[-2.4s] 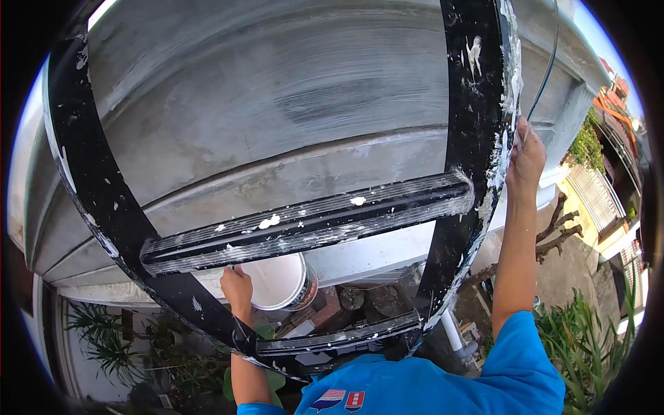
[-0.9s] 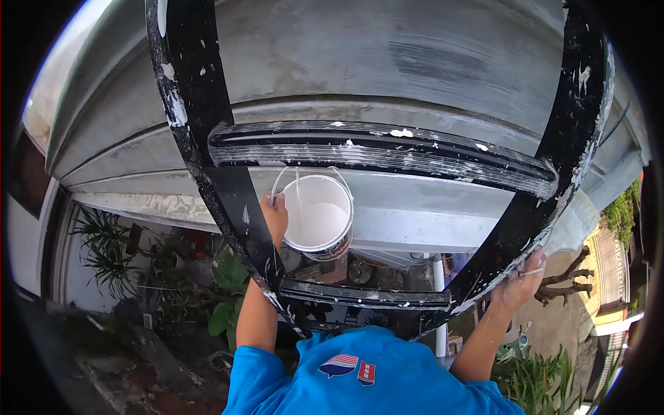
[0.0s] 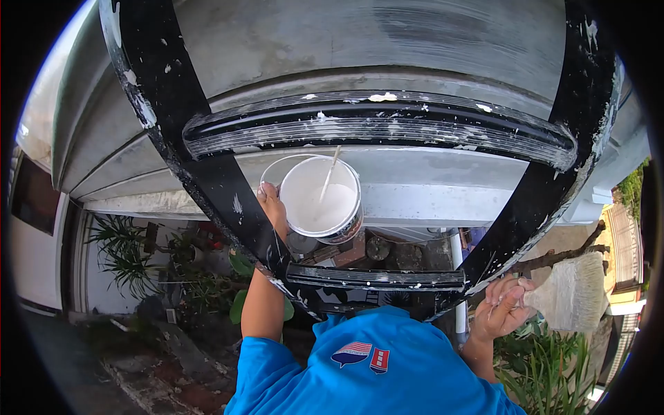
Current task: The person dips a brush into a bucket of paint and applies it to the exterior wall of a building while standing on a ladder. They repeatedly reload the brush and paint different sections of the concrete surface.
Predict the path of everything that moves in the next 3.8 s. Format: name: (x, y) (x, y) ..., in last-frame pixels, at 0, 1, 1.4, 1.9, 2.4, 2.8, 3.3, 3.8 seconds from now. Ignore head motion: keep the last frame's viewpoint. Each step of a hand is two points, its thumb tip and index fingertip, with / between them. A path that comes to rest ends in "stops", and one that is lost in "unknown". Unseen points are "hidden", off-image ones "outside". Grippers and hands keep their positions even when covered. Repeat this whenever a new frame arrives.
white paint bucket: (322, 200) (323, 205) (324, 203) (329, 202) (329, 202) (329, 210) (321, 215) (333, 205)
wide white paintbrush: (555, 296) (311, 157) (311, 171) (312, 168) (314, 167) (315, 168) (314, 162) (302, 172)
left hand: (265, 182)/(276, 190) (274, 185)/(276, 181) (278, 184)/(281, 181) (266, 273)/(273, 283) (209, 228)/(211, 220) (326, 207)/(338, 195) (339, 189)/(345, 183) (324, 185)/(335, 173)
right hand: (516, 289)/(519, 280) (334, 182)/(336, 172) (355, 193)/(340, 185) (351, 191)/(339, 183) (342, 186)/(340, 183) (340, 184)/(340, 184) (337, 183)/(341, 179) (349, 189)/(345, 174)

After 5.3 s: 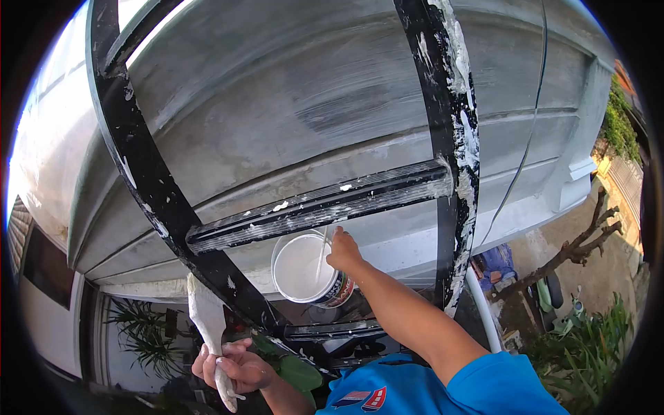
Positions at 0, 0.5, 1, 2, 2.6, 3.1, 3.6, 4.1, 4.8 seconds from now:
white paint bucket: (310, 270) (307, 272) (307, 271) (305, 270) (326, 274) (317, 275) (311, 270) (319, 271) (316, 271)
wide white paintbrush: (211, 327) (199, 369) (361, 232) (408, 135) (304, 150) (322, 75) (194, 174) (250, 158) (231, 157)
left hand: (223, 361)/(210, 352) (221, 410)/(209, 402) (389, 223)/(389, 216) (411, 134)/(407, 129) (262, 179)/(271, 171) (286, 88)/(286, 86) (184, 199)/(184, 190) (218, 187)/(233, 170) (207, 178)/(213, 168)
right hand: (331, 255)/(335, 238) (332, 255)/(332, 242) (331, 252)/(329, 239) (332, 256)/(332, 251) stops

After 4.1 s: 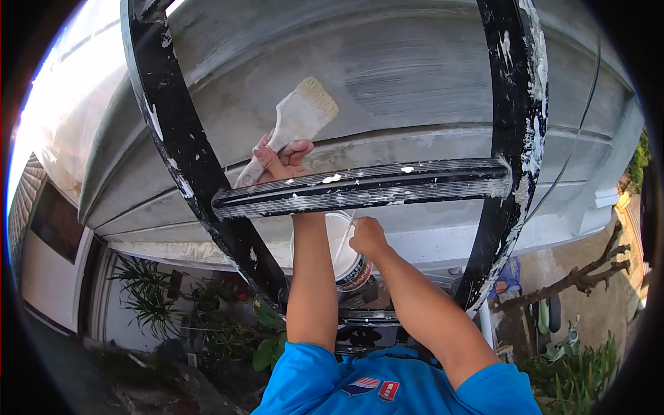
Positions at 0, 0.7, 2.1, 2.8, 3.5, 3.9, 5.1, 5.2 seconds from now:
white paint bucket: (340, 252) (338, 252) (334, 251) (341, 252) (342, 263) (329, 254) stops
wide white paintbrush: (294, 124) (274, 120) (259, 142) (317, 123) (316, 230) (164, 300) (182, 210) (235, 159)
left hand: (255, 150)/(271, 134) (245, 138)/(251, 129) (228, 171)/(237, 167) (275, 147)/(283, 139) (328, 231)/(331, 216) (146, 332)/(150, 314) (171, 214)/(176, 208) (193, 193)/(200, 186)
right hand: (355, 237)/(354, 229) (355, 238)/(354, 231) (355, 237)/(355, 231) (353, 236)/(353, 230) (343, 229)/(345, 218) (356, 241)/(357, 219) (356, 238)/(355, 225) (357, 238)/(355, 226)

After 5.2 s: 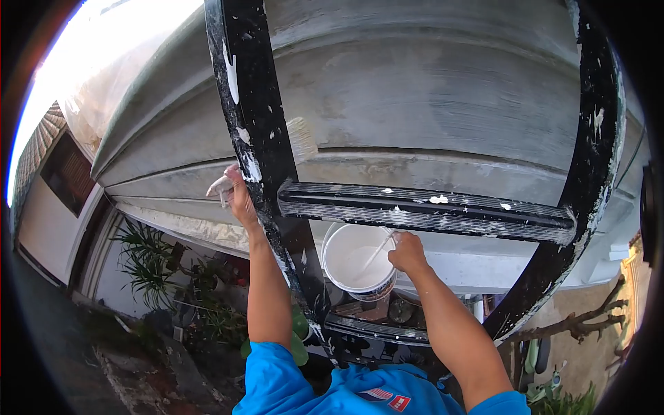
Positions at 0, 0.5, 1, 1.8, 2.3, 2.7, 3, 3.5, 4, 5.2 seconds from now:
wide white paintbrush: (290, 145) (204, 172) (336, 93) (302, 113) (321, 113) (372, 88) (291, 90) (335, 89) (359, 85) (344, 99)
left hand: (236, 174)/(245, 167) (192, 176)/(191, 177) (269, 108)/(281, 92) (287, 152)/(274, 135) (320, 165)/(324, 141) (356, 133)/(374, 120) (292, 144)/(300, 123) (335, 127)/(343, 113) (349, 133)/(361, 116) (322, 141)/(334, 123)

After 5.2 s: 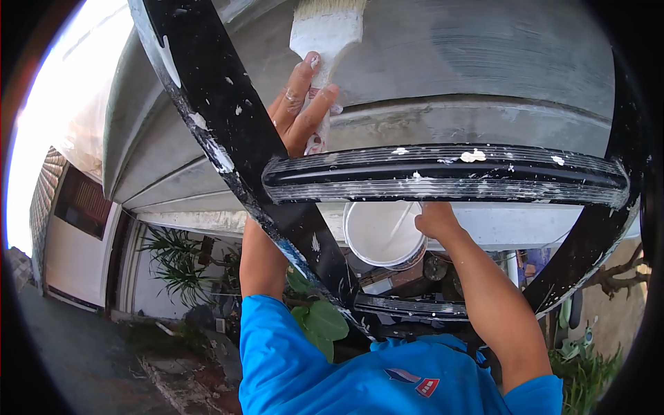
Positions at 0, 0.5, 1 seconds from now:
wide white paintbrush: (325, 50) (283, 62) (295, 39)
left hand: (311, 105)/(317, 79) (305, 115)/(294, 95) (316, 109)/(319, 83)

